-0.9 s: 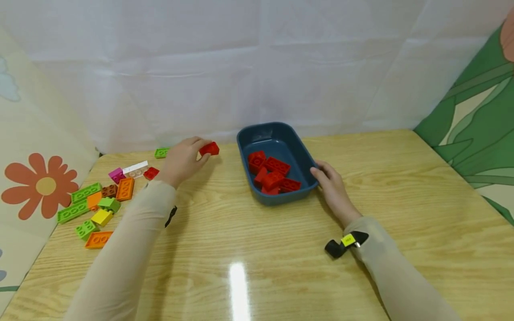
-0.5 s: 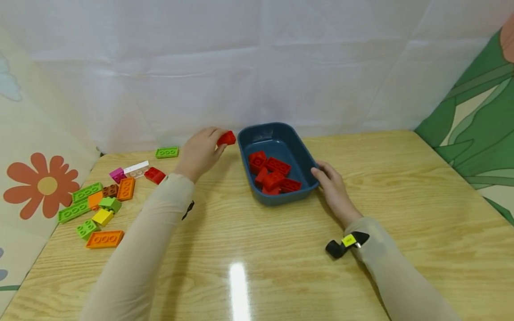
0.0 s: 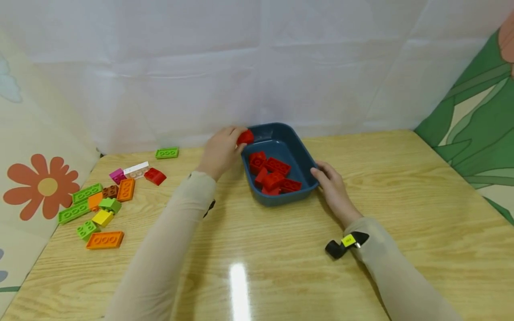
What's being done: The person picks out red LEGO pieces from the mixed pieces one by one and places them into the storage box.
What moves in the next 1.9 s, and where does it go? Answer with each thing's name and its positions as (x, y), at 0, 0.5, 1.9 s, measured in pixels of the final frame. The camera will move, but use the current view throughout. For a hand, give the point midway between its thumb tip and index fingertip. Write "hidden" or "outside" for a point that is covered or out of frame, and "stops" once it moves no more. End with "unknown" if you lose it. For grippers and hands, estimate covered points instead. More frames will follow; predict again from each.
red LEGO brick: (245, 137) (257, 142) hidden
left hand: (257, 137) (268, 143) unknown

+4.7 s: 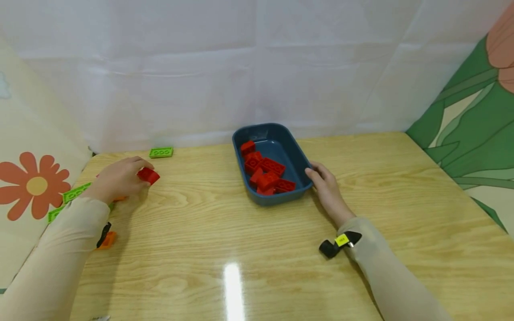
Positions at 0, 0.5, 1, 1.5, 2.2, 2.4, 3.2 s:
red LEGO brick: (149, 176) (152, 175) (155, 173) (173, 163) (206, 151) (213, 148) hidden
left hand: (161, 178) (166, 177) (169, 174) (188, 166) (221, 154) (228, 151) unknown

